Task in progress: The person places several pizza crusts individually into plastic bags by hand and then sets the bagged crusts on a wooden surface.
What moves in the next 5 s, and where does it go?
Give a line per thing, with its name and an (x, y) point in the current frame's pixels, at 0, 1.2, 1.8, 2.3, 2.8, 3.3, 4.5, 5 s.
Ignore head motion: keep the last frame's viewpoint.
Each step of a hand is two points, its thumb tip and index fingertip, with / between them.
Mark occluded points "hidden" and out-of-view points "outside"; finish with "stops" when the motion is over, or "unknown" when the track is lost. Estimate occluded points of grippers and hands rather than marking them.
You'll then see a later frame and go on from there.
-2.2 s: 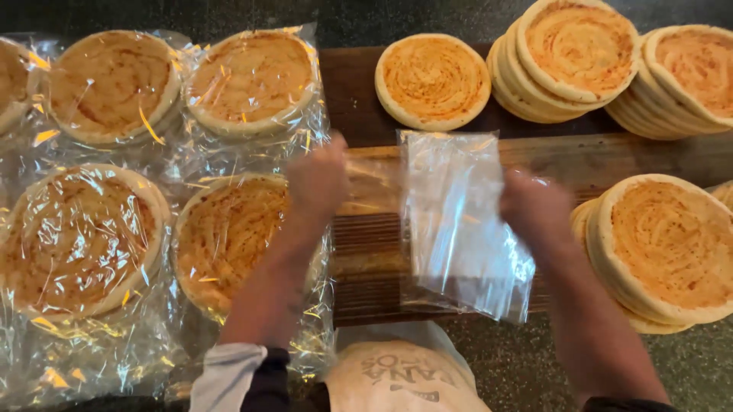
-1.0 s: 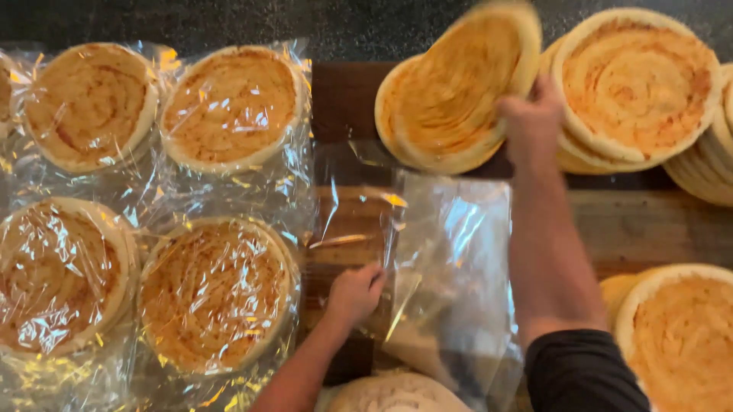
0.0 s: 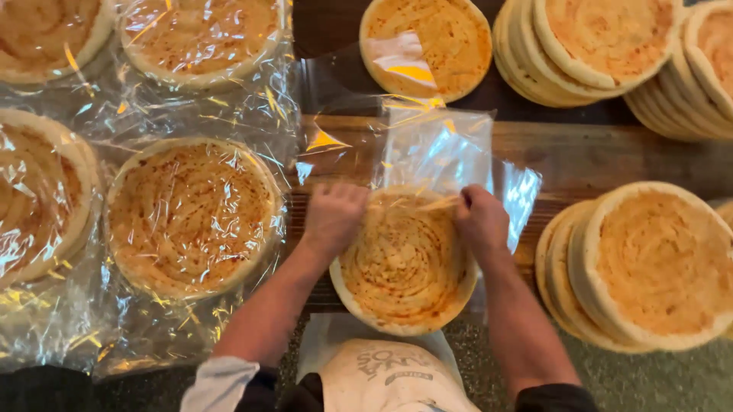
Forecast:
sauced pizza crust: (404, 261) (192, 210) stops
clear plastic bag: (384, 132) (191, 236) stops
clear plastic bag: hidden hidden (454, 216) (456, 213) (467, 206) (442, 210) (441, 219) (449, 218)
left hand: (357, 206)/(361, 199) (26, 376)/(35, 371) (298, 270)/(299, 244) (445, 227)/(440, 227) (472, 242)/(465, 226) (420, 196)/(423, 194) (404, 232)/(400, 215) (420, 212)/(405, 182)
right hand: (458, 200)/(463, 196) (328, 297)/(317, 277) (411, 248)/(420, 228) (500, 253)/(511, 243) (472, 230)/(478, 236) (467, 228)/(477, 216) (563, 208)/(506, 214) (532, 216)/(525, 222)

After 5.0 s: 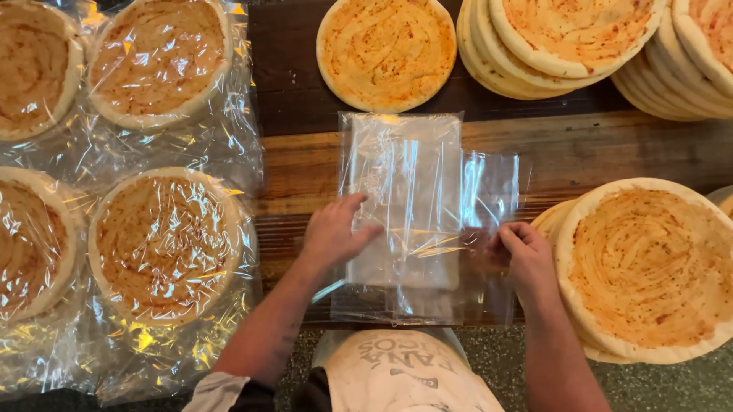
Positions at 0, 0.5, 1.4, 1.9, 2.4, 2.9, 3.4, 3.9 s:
sauced pizza crust: (386, 50) (386, 50) (386, 50) (386, 50) (386, 50) (380, 49) (383, 0) (391, 269)
clear plastic bag: (412, 235) (383, 190) (364, 215) (309, 213) (334, 219) (347, 212) (362, 204) (357, 181)
left hand: (382, 230)/(369, 199) (409, 111)/(400, 102) (384, 191)/(387, 185) (331, 220)/(325, 217) (271, 212)/(274, 210) (335, 257)/(333, 252) (349, 236)/(342, 240) (346, 197)/(348, 206)
right hand: (499, 227)/(494, 234) (469, 242)/(478, 248) (356, 264)/(387, 223) (339, 246)/(338, 241) (417, 258)/(426, 242) (403, 33)/outside (442, 11)/outside (426, 310)/(445, 290)

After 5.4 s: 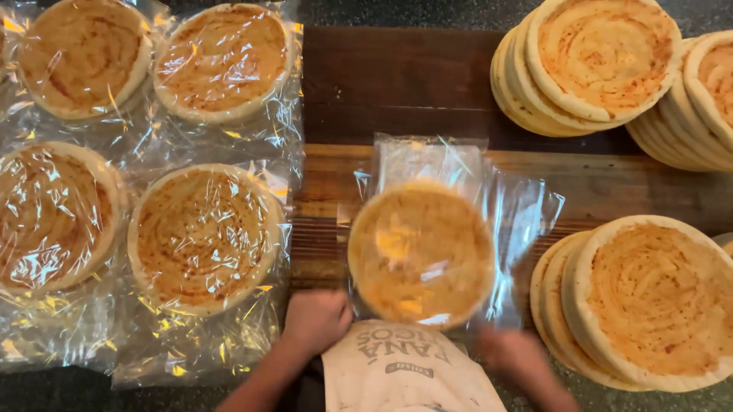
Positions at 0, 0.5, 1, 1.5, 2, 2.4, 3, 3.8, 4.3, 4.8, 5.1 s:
sauced pizza crust: (420, 254) (451, 274) (179, 106) (209, 208) (194, 217) (190, 229) stops
clear plastic bag: (420, 252) (474, 244) (205, 191) (218, 238) (199, 245) (192, 251) stops
clear plastic bag: hidden hidden hidden hidden hidden (460, 236) (460, 240) (445, 218) (418, 158) (418, 199) (423, 194)
left hand: (348, 304)/(335, 309) (278, 168)/(253, 202) outside (188, 327)/(169, 284) (191, 310)/(184, 290) (203, 326)/(190, 288) (454, 278)/(452, 275) (402, 189)/(396, 199) (443, 194)/(466, 176) (388, 228)/(394, 227) (429, 221)/(422, 229)
right hand: (480, 351)/(482, 355) (731, 226)/outside (415, 359)/(418, 352) (273, 197)/(290, 191) (305, 253)/(308, 238) (465, 302)/(469, 297) (509, 295)/(520, 281) (496, 225)/(495, 253) (487, 206)/(488, 199) (534, 269)/(526, 237) (670, 254)/(704, 232)

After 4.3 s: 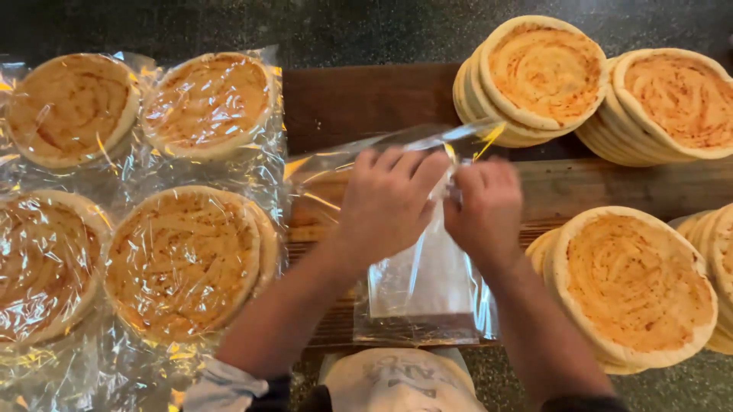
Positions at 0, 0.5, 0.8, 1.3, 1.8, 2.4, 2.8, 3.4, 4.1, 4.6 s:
sauced pizza crust: (633, 284) (633, 284) (628, 281) (437, 289) (406, 298) (407, 291) (397, 279) (415, 224) (346, 133) (346, 133)
clear plastic bag: (395, 166) (400, 212) (404, 207) (384, 192) (386, 188) (376, 202) (398, 277) (408, 199) (345, 150) (345, 150)
left hand: (421, 190)/(438, 171) (375, 241)/(381, 239) (413, 229)/(407, 239) (412, 218)/(411, 222) (344, 256)/(339, 244) (334, 278)/(330, 269) (356, 348)/(347, 355) (290, 102)/(282, 119) (379, 275)/(380, 258) (457, 280)/(443, 258)
right hand: (461, 199)/(460, 191) (513, 261)/(502, 234) (628, 234)/(653, 212) (487, 256)/(496, 262) (465, 245)/(470, 246) (449, 233)/(451, 235) (481, 338)/(490, 344) (556, 110)/(558, 121) (526, 268)/(552, 246) (581, 247)/(629, 206)

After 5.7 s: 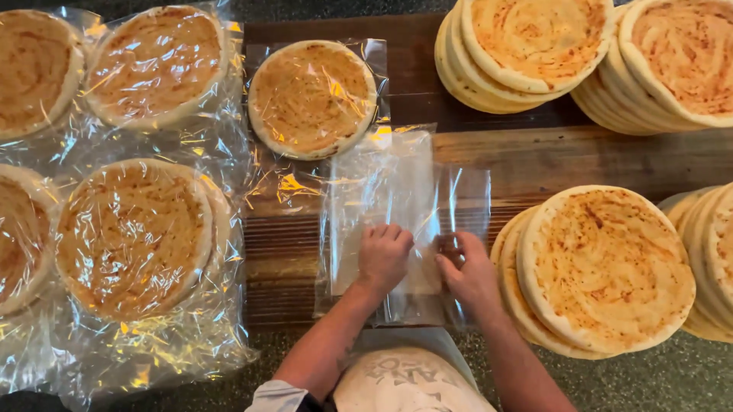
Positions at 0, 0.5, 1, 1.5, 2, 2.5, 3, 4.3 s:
sauced pizza crust: (609, 268) (609, 268) (609, 268) (609, 268) (609, 268) (609, 268) (609, 268) (399, 288)
clear plastic bag: (407, 235) (396, 225) (406, 234) (414, 234) (420, 240) (430, 221) (469, 196) (407, 190)
left hand: (409, 242)/(405, 244) (414, 257)/(410, 251) (431, 252)/(428, 245) (426, 243)/(430, 243) (443, 263)/(432, 258) (379, 176)/(381, 178) (449, 241)/(444, 226) (366, 222)/(374, 219)
right hand: (437, 257)/(450, 235) (445, 247)/(458, 227) (433, 238)/(430, 239) (444, 231)/(442, 246) (444, 242)/(449, 253) (465, 232)/(467, 252) (461, 238)/(468, 243) (446, 259)/(462, 255)

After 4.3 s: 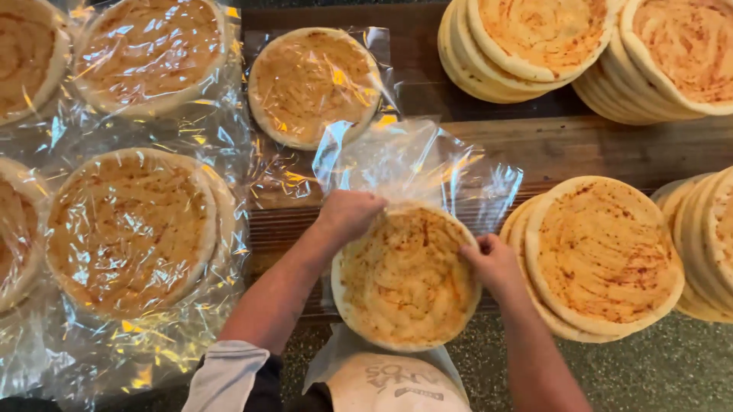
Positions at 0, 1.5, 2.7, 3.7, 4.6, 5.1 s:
sauced pizza crust: (407, 276) (380, 263) (319, 26) (309, 70) stops
clear plastic bag: (412, 177) (385, 208) (373, 7) (308, 96) stops
clear plastic bag: hidden hidden (416, 217) (410, 196) (418, 211) (423, 194)
left hand: (372, 210)/(380, 207) (307, 237)/(308, 236) unknown
right hand: (456, 245)/(472, 240) (457, 277)/(446, 285) (621, 64)/(609, 91) (426, 219)/(429, 217) (446, 229)/(453, 240) (485, 245)/(489, 253)

